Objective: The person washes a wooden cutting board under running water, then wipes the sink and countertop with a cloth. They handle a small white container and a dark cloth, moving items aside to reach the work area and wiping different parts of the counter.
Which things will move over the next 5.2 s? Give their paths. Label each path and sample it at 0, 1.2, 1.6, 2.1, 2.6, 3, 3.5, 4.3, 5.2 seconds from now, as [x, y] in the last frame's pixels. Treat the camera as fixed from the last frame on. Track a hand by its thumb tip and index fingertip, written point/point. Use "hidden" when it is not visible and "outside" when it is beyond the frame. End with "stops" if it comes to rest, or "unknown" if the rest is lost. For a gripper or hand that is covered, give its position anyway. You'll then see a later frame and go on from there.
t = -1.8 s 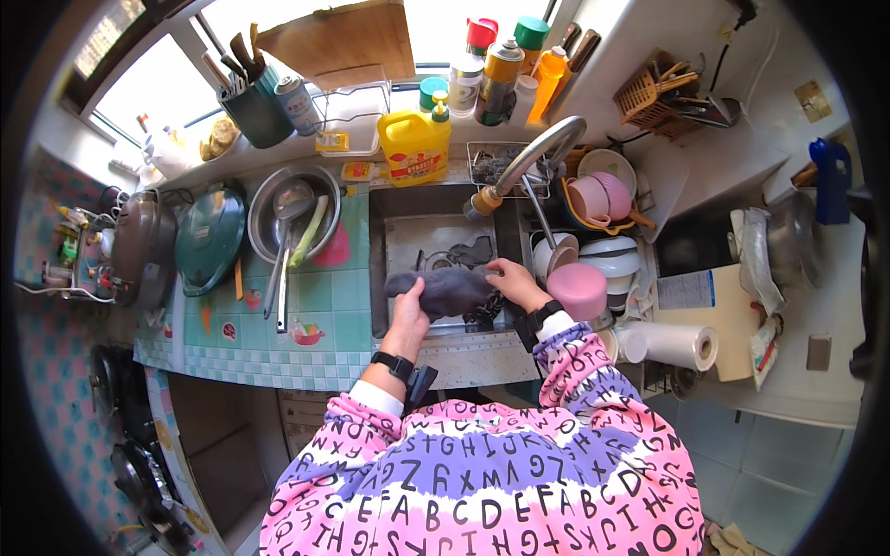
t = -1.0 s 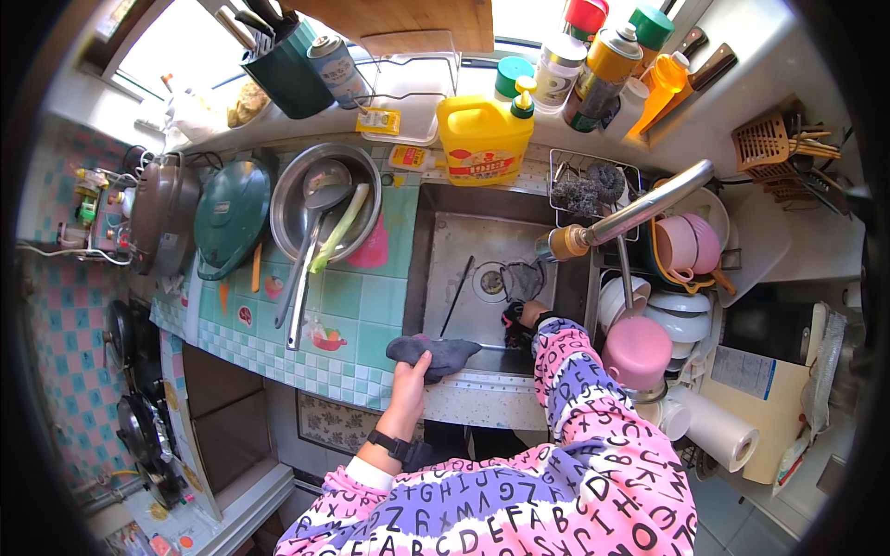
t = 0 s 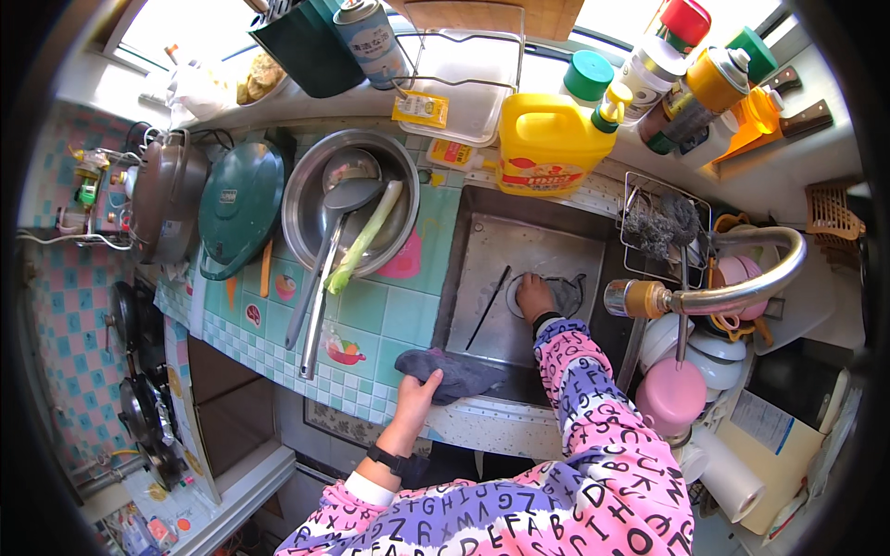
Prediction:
dark gray cloth: [451, 373] [465, 350] [473, 337] [513, 360] [482, 344] [473, 343] [469, 347] [475, 345] [467, 347]
white-rimmed sink strainer: [520, 295] [518, 374] [527, 429] [604, 494] [630, 541] [643, 471] [639, 463] [644, 482] [651, 467]
left hand: [439, 371]/[439, 357] [475, 361]/[474, 345] [494, 362]/[492, 348] [540, 391]/[547, 370] [501, 341]/[503, 329] [493, 341]/[493, 329] [491, 346]/[488, 335] [499, 341]/[491, 328] [491, 345]/[486, 332]
right hand: [520, 289]/[523, 287] [522, 360]/[535, 353] [539, 390]/[560, 354] [547, 427]/[596, 382] [584, 504]/[624, 484] [621, 447]/[633, 446] [631, 445]/[626, 438] [636, 473]/[634, 460] [625, 447]/[643, 446]

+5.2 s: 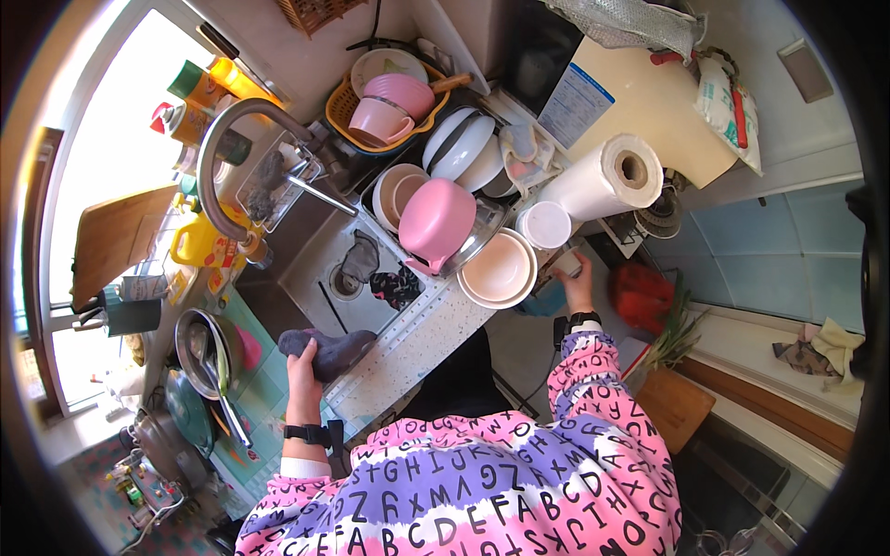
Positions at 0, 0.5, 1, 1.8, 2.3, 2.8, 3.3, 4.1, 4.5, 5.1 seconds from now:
dark gray cloth: [328, 352] [282, 389] [296, 392] stops
white-rimmed sink strainer: [565, 264] [581, 280] [603, 285] [402, 317] [372, 301] [363, 305] [375, 298] [382, 300] [387, 289] [361, 294]
left hand: [311, 339]/[311, 336] [268, 379]/[264, 381] [314, 338]/[308, 320] [373, 325]/[393, 292] [356, 316]/[354, 289] [339, 313]/[349, 287] [341, 300]/[366, 278] [352, 299]/[373, 281] [354, 291]/[373, 270] [330, 301]/[345, 275]
right hand: [552, 272]/[571, 252] [585, 293]/[587, 276] [609, 309]/[608, 276] [439, 342]/[418, 300] [377, 322]/[384, 304] [385, 308]/[385, 307] [518, 294]/[514, 289] [543, 266]/[547, 267] [554, 264]/[554, 254] [401, 297]/[379, 293]

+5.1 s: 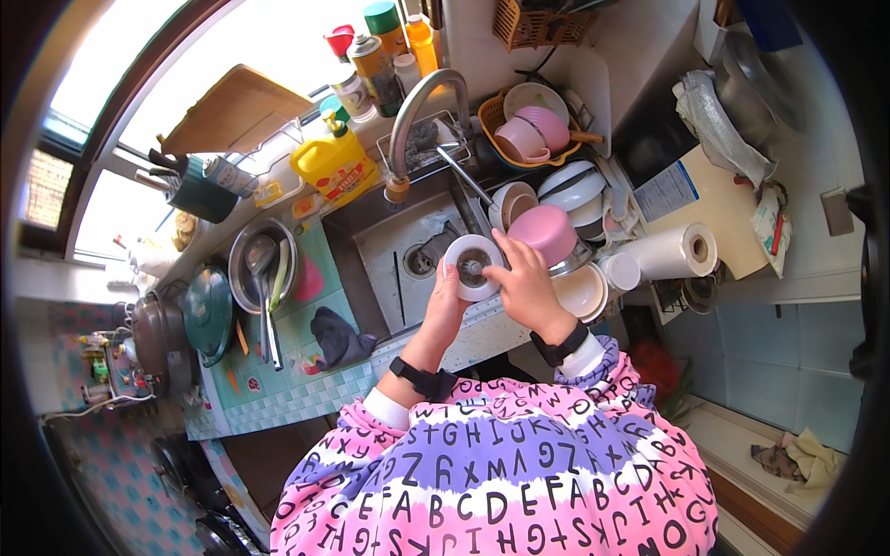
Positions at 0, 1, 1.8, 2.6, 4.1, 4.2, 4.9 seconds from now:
white-rimmed sink strainer: [473, 267] [466, 267] [491, 276] [393, 295] [389, 288] [389, 286] [384, 293]
gray mesh dishcloth: [438, 245] [438, 245] [438, 245] [438, 245] [452, 234] [451, 231] [446, 176]
left hand: [448, 262]/[462, 247] [440, 260]/[458, 250] [466, 267]/[479, 257] [375, 289]/[383, 284] [367, 289]/[383, 282] [368, 287]/[383, 280] [362, 294]/[378, 286]
right hand: [505, 282]/[488, 273] [510, 298]/[504, 285] [536, 291]/[535, 292] [596, 315]/[600, 311] [451, 235]/[454, 226] [450, 230]/[453, 221] [437, 187]/[438, 175]

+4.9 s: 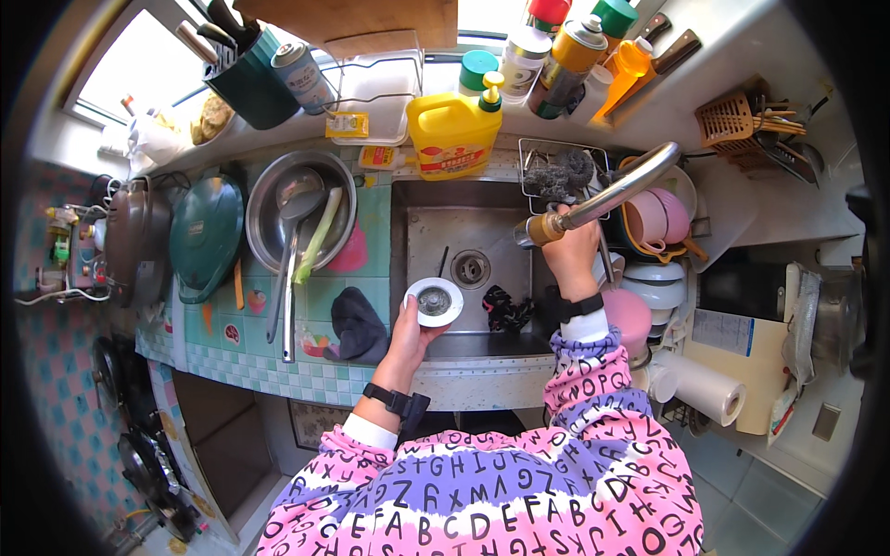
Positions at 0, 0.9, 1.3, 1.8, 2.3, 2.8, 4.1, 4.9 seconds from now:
white-rimmed sink strainer: [434, 302] [425, 322] [430, 314] [445, 288] [442, 303] [443, 305] [413, 281] [403, 307]
left hand: [410, 294]/[428, 289] [400, 316]/[416, 310] [407, 309]/[424, 303] [425, 288]/[437, 277] [419, 287]/[445, 276] [419, 292]/[444, 273] [404, 288]/[396, 278] [392, 315]/[386, 307]
right hand: [552, 223]/[559, 211] [484, 280]/[485, 280] [523, 296]/[524, 290] [487, 302]/[484, 298] [494, 325]/[482, 314] [483, 337]/[489, 298] [547, 238]/[570, 218] [504, 331]/[488, 311]

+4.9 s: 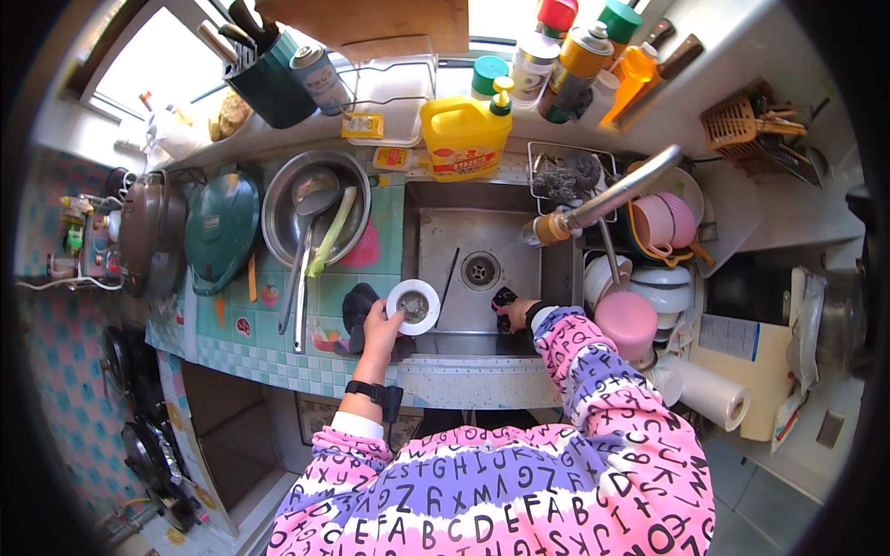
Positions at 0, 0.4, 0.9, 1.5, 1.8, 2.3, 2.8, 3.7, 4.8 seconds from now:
white-rimmed sink strainer: [413, 306] [402, 317] [402, 322] [401, 321] [402, 320] [401, 320] [401, 317] [401, 316] [434, 274]
black patterned rag: [505, 306] [502, 309] [488, 289] [499, 281] [498, 299] [479, 262] [517, 286] [481, 268] [508, 327]
left hand: [402, 313]/[396, 305] [392, 318]/[392, 309] [393, 321]/[392, 312] [394, 321]/[393, 312] [394, 319]/[393, 310] [394, 318]/[392, 310] [393, 316]/[393, 308] [394, 318]/[394, 310] [427, 284]/[423, 274]
right hand: [513, 333]/[497, 313] [500, 318]/[496, 307] [468, 285]/[471, 274] [491, 282]/[487, 270] [508, 296]/[506, 286] [475, 266]/[471, 259] [512, 292]/[513, 288] [484, 282]/[482, 273] [558, 240]/[587, 219]

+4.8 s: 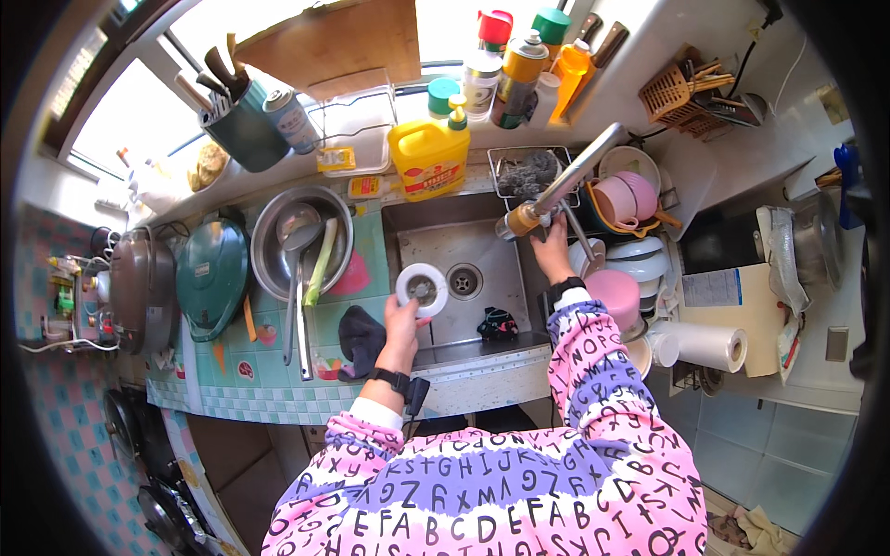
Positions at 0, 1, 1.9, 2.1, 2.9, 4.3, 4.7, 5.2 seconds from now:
white-rimmed sink strainer: [421, 289] [464, 263] [470, 254] [473, 255] [457, 311] [463, 285] stops
left hand: [416, 300]/[411, 292] [458, 272]/[450, 261] [473, 261]/[478, 255] [478, 264]/[489, 258] [450, 317]/[445, 315] [440, 321]/[432, 318] [433, 316]/[431, 313] [464, 256]/[461, 249]
right hand: [531, 238]/[554, 213] [505, 255]/[507, 248] [478, 276]/[474, 262] [480, 280]/[486, 263] [477, 313]/[479, 306] [471, 309]/[460, 299] [470, 302]/[461, 290] [495, 240]/[484, 237]

